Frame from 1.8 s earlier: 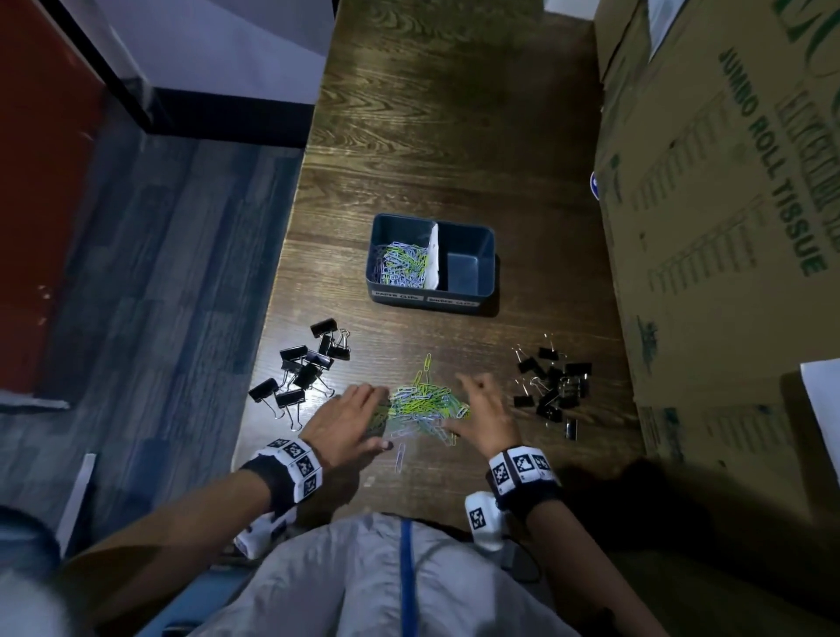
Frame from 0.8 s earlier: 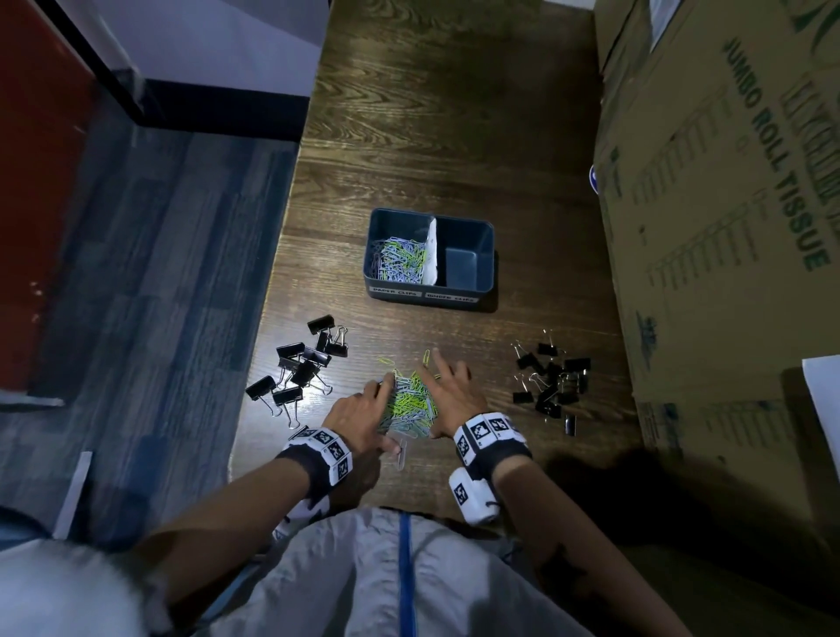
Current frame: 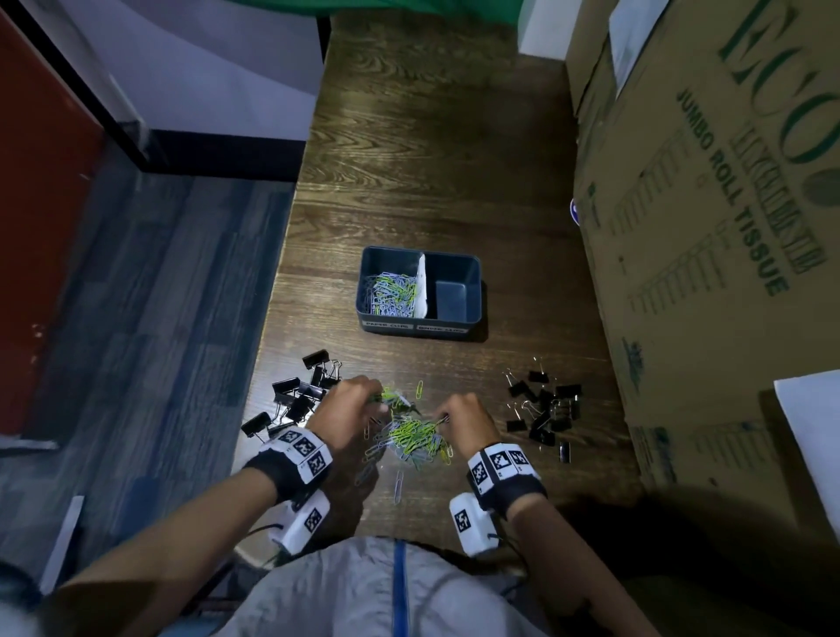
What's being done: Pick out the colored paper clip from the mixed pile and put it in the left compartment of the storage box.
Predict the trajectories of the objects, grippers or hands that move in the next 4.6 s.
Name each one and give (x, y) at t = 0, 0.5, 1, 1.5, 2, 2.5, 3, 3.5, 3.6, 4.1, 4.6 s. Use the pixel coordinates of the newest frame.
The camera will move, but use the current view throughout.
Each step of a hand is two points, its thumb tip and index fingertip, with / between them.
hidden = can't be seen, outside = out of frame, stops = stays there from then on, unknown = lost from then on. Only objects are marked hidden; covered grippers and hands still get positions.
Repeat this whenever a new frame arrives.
left hand: (386, 406)/(376, 407) (399, 286)/(386, 273) (392, 412)/(382, 382) (410, 454)/(412, 408) (394, 486)/(375, 424) (417, 490)/(406, 410) (383, 462)/(402, 419) (385, 431)/(394, 420) (387, 416)/(397, 408) (399, 283)/(398, 265) (382, 405)/(386, 378)
right hand: (441, 428)/(431, 424) (424, 360)/(418, 357) (409, 283)/(404, 271) (428, 432)/(417, 383) (440, 467)/(454, 406) (427, 452)/(434, 402) (422, 456)/(422, 424) (440, 430)/(429, 420) (444, 428)/(434, 417) (437, 388)/(427, 379) (404, 292)/(400, 268)

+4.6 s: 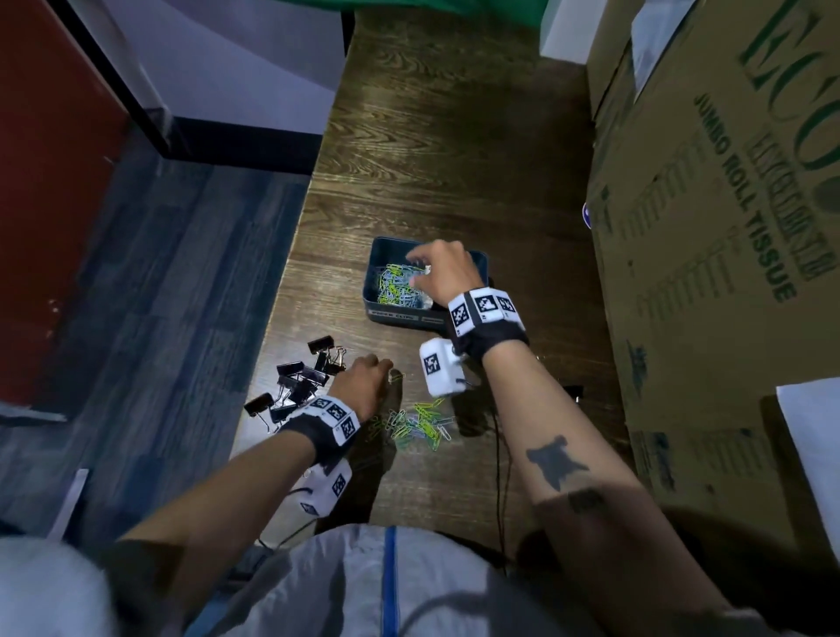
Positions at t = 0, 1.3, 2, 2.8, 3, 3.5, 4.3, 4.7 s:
left hand: (383, 393)/(388, 367) (381, 445)/(384, 416) (391, 447)/(398, 399) (388, 383)/(387, 390) (399, 305)/(398, 308) (375, 356)/(382, 348) (375, 438)/(381, 431) (396, 458)/(392, 401)
right hand: (411, 282)/(408, 258) (445, 452)/(422, 418) (414, 457)/(405, 416) (437, 434)/(433, 424) (435, 411)/(434, 409) (410, 272)/(412, 264) (448, 442)/(423, 428) (411, 452)/(421, 403)

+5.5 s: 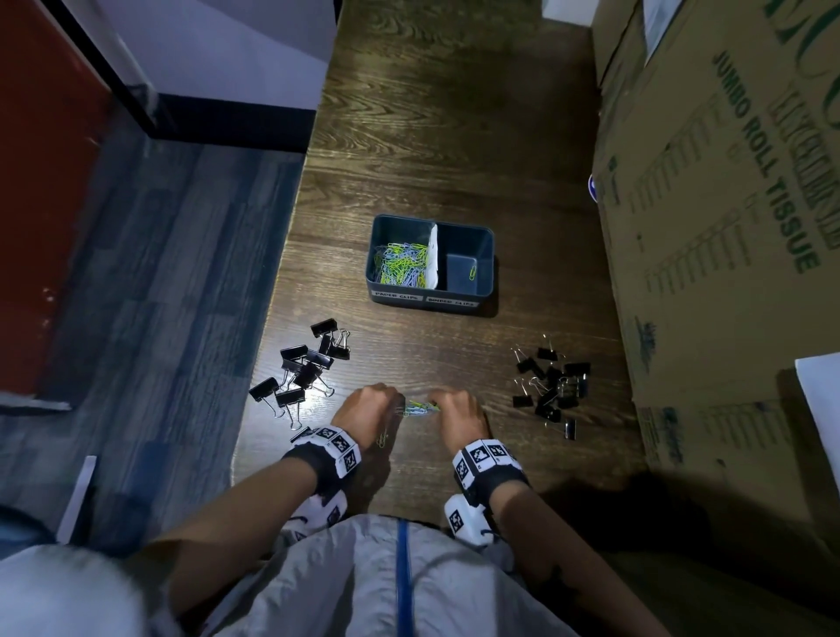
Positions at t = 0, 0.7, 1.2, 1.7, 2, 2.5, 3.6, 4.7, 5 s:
left hand: (386, 409)/(395, 409) (385, 272)/(394, 267) (380, 407)/(385, 399) (382, 426)/(391, 403) (388, 419)/(394, 404) (395, 430)/(406, 387) (396, 355)/(399, 358) (382, 420)/(368, 415) (396, 416)/(396, 401)
right hand: (451, 411)/(428, 404) (440, 366)/(431, 366) (420, 290)/(415, 264) (438, 435)/(429, 426) (425, 423)/(423, 409) (422, 415)/(417, 390) (435, 420)/(438, 418) (439, 403)/(431, 406) (431, 420)/(420, 411)

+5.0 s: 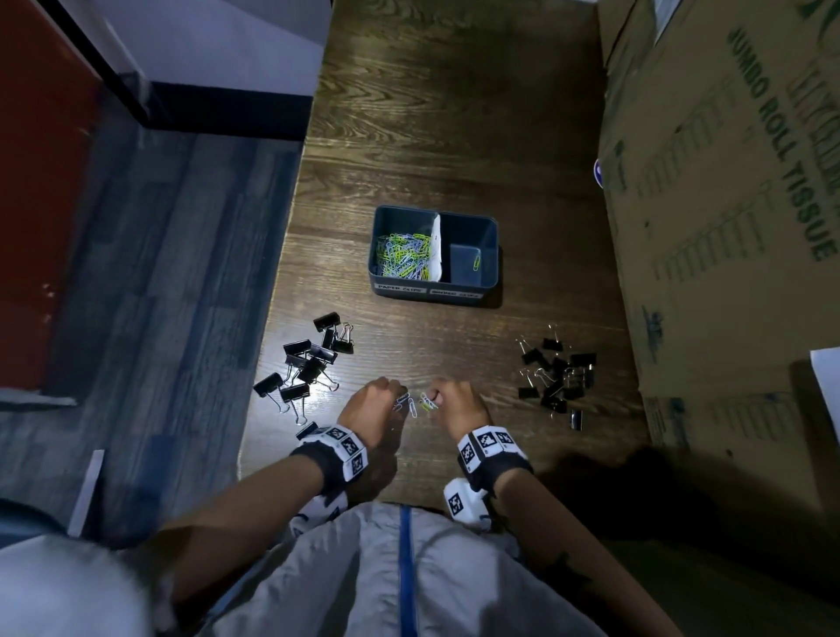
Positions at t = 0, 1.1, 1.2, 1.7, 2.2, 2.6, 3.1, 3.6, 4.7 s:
pile of colored paper clips: (415, 402) (415, 399) (415, 400) (404, 256) stops
left hand: (402, 410)/(402, 395) (387, 408)/(393, 411) (385, 407)/(393, 408) (388, 245)/(391, 242) (396, 417)/(386, 414) (390, 448)/(386, 441) (391, 431)/(391, 431) (387, 411)/(386, 403) (379, 285)/(385, 284)
right hand: (437, 413)/(425, 404) (435, 405)/(440, 413) (435, 407)/(440, 413) (444, 382)/(442, 376) (417, 256)/(427, 247) (444, 411)/(445, 398) (444, 405)/(436, 409) (437, 409)/(430, 412) (427, 386)/(423, 388)

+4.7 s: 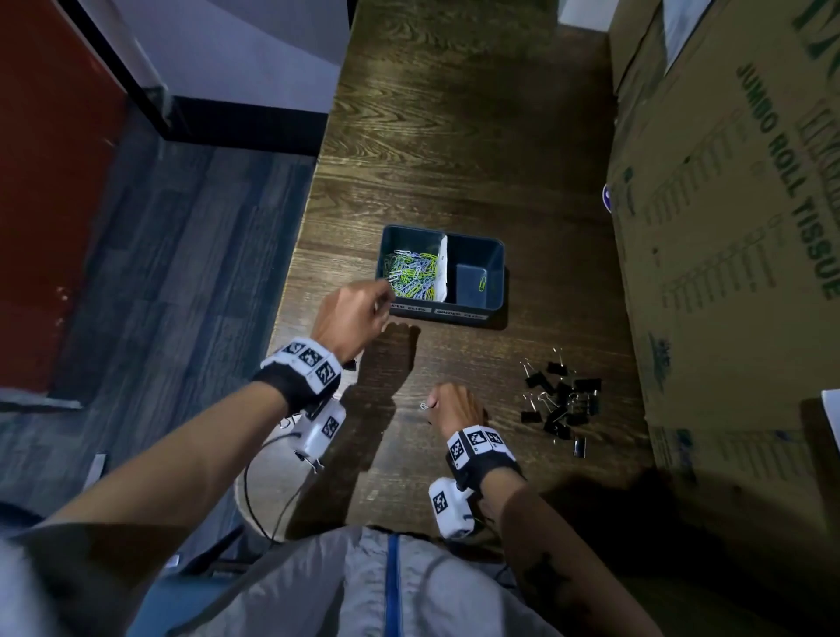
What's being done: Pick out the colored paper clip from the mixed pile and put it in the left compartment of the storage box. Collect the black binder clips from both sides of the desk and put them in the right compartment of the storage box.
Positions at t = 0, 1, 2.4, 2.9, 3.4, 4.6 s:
bunch of black binder clips: (307, 380) (307, 380) (307, 380) (307, 380) (307, 380) (364, 395)
bunch of black binder clips: (562, 399) (562, 399) (562, 399) (562, 399) hidden (473, 382)

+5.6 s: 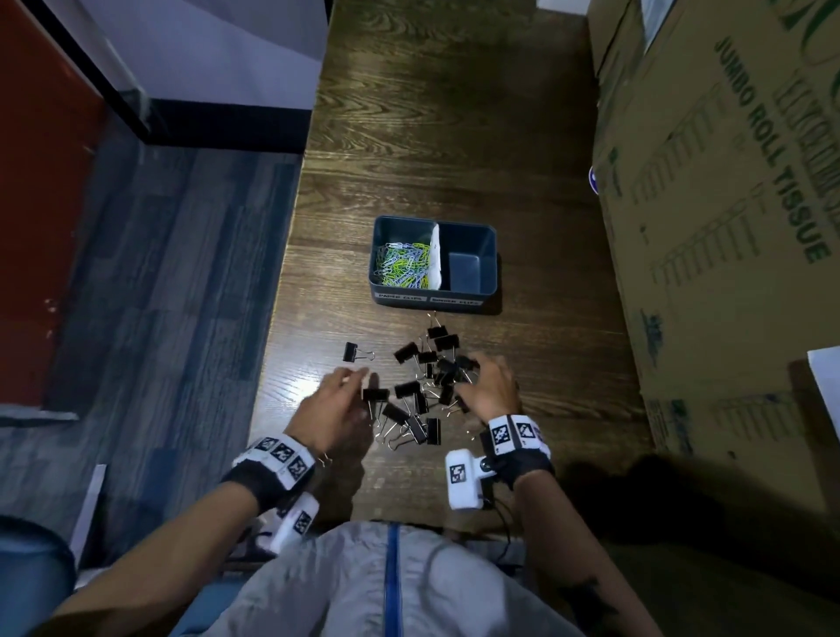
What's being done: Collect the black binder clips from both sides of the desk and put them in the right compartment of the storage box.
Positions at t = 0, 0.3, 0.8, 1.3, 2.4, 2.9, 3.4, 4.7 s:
bunch of black binder clips: (400, 410) (400, 413) (402, 410) (399, 393) (407, 390) (419, 383) (420, 378) (410, 403)
bunch of black binder clips: (445, 365) (447, 368) (440, 365) (427, 373) (456, 399) (442, 382) (450, 373) (443, 380)
black binder clip: hidden (321, 440) (378, 405) hidden hidden hidden hidden hidden
left hand: (365, 414)/(367, 367) (330, 481)/(324, 433) (386, 421)/(381, 394) (405, 435)/(393, 343) (396, 419)/(383, 361) (404, 404)/(426, 344) (406, 366)/(409, 351) (387, 398)/(374, 367)
right hand: (457, 391)/(465, 353) (474, 447)/(485, 383) (451, 410)/(473, 365) (424, 404)/(416, 343) (468, 445)/(484, 372) (460, 405)/(440, 350) (460, 384)/(457, 347) (477, 291)/(487, 276)

